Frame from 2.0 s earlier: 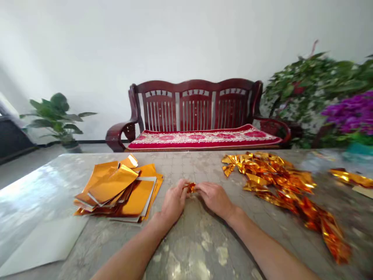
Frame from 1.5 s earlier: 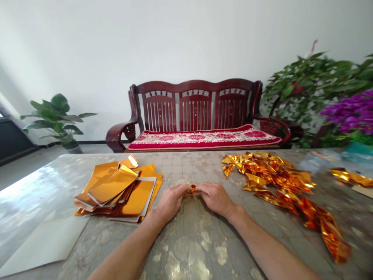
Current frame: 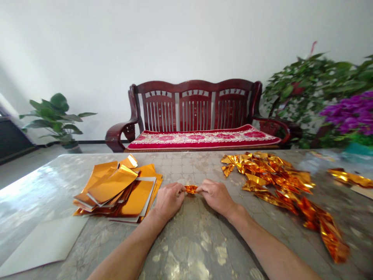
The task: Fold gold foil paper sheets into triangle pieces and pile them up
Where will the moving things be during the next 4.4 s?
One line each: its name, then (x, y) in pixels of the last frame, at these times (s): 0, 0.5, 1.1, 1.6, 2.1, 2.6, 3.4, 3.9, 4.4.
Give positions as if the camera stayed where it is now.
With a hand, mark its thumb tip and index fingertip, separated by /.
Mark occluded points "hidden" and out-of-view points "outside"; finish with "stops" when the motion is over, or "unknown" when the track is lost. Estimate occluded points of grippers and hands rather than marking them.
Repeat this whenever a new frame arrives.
folded gold foil piece: (191, 189) (190, 186) (197, 176) (221, 163) (257, 158) (289, 161) hidden hidden hidden
left hand: (181, 192)/(185, 192) (179, 189)/(183, 188) (184, 189)/(185, 183) (185, 190)/(188, 188) (184, 191)/(187, 193) (184, 192)/(187, 193) (168, 180)/(170, 175) (149, 182)/(148, 180) (145, 179)/(147, 181)
right hand: (203, 190)/(195, 192) (199, 189)/(194, 191) (208, 180)/(202, 180) (228, 168)/(225, 164) (264, 163)/(266, 161) (288, 167)/(292, 163) (234, 173)/(227, 173) (229, 178)/(222, 180) (228, 178)/(222, 180)

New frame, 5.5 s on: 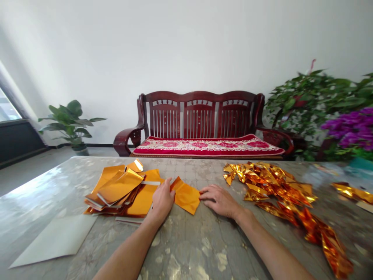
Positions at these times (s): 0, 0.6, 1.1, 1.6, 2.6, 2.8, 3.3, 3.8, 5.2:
gold foil sheet with white back: (186, 196) (197, 192) (197, 188) (195, 188) (194, 187) stops
left hand: (173, 190)/(172, 181) (191, 200)/(192, 203) (191, 199)/(190, 201) (190, 199)/(191, 201) (187, 195)/(183, 201) (186, 195)/(183, 201) (184, 194)/(181, 200) (184, 194)/(181, 198) (192, 199)/(196, 198)
right hand: (206, 202)/(198, 200) (207, 202)/(200, 183) (208, 197)/(202, 200) (208, 199)/(205, 202) (208, 194)/(209, 199) (207, 194)/(209, 198) stops

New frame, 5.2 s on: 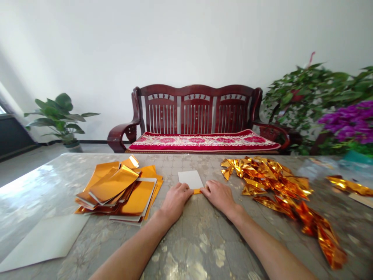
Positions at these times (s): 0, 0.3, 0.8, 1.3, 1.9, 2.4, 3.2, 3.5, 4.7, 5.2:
left hand: (189, 195)/(194, 194) (190, 199)/(192, 198) (187, 199)/(188, 199) (186, 202)/(187, 203) (196, 205)/(201, 206) (195, 197)/(200, 189) (191, 195)/(190, 200) (188, 193)/(189, 196) (187, 192)/(186, 193) (187, 194)/(186, 192)
right hand: (204, 187)/(208, 192) (204, 187)/(206, 191) (204, 193)/(198, 194) (213, 188)/(208, 189) (200, 191)/(202, 194) (209, 184)/(203, 181) (199, 196)/(198, 196) (202, 192)/(203, 196) (202, 192)/(202, 194) (202, 192)/(202, 193)

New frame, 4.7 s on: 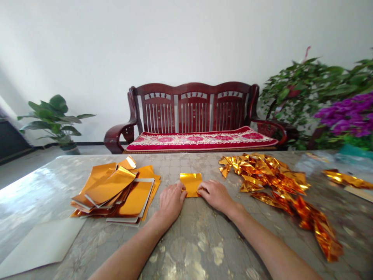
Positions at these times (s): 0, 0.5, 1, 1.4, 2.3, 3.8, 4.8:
gold foil sheet with white back: (191, 184) (191, 184) (191, 183) (191, 182) (190, 184) (184, 181) (190, 187)
left hand: (185, 191)/(184, 191) (184, 193)/(184, 191) (190, 198)/(190, 199) (191, 203)/(195, 196) (186, 201)/(188, 201) (192, 196)/(196, 184) (180, 192)/(187, 188)
right hand: (199, 190)/(199, 192) (199, 190)/(199, 191) (199, 190)/(201, 190) (197, 189)/(201, 183) (209, 182)/(207, 182) (198, 189)/(192, 176) (198, 190)/(200, 192)

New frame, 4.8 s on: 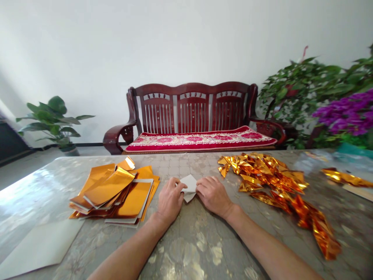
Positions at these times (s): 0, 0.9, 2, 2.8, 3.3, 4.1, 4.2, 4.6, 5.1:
left hand: (179, 192)/(186, 188) (187, 194)/(188, 198) (184, 191)/(184, 190) (184, 192)/(184, 191) (187, 194)/(190, 197) (184, 203)/(186, 202) (184, 203)/(185, 203) (186, 194)/(184, 192) (185, 194)/(186, 185)
right hand: (197, 190)/(199, 192) (198, 193)/(198, 194) (199, 189)/(199, 190) (200, 190)/(198, 188) (195, 194)/(192, 195) (206, 191)/(205, 196) (207, 191)/(206, 197) (203, 199)/(202, 203) (200, 198)/(191, 200)

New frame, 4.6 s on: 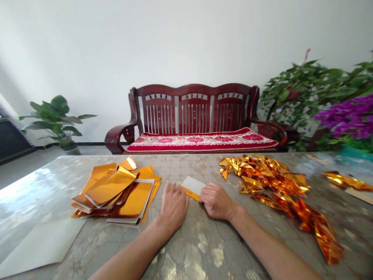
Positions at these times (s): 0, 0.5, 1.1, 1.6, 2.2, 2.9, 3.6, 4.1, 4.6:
gold foil sheet with white back: (193, 188) (192, 190) (194, 197) (195, 198) (195, 199) (195, 196) stops
left hand: (187, 195)/(185, 193) (186, 195)/(187, 186) (190, 199)/(194, 203) (187, 196)/(191, 197) (186, 196)/(192, 192) (199, 209)/(203, 198) (190, 199)/(192, 200) (191, 205)/(193, 200) (189, 205)/(192, 199)
right hand: (204, 200)/(204, 205) (201, 199)/(193, 201) (198, 195)/(189, 190) (202, 192)/(194, 191) (200, 192)/(192, 190) (201, 193)/(198, 194) stops

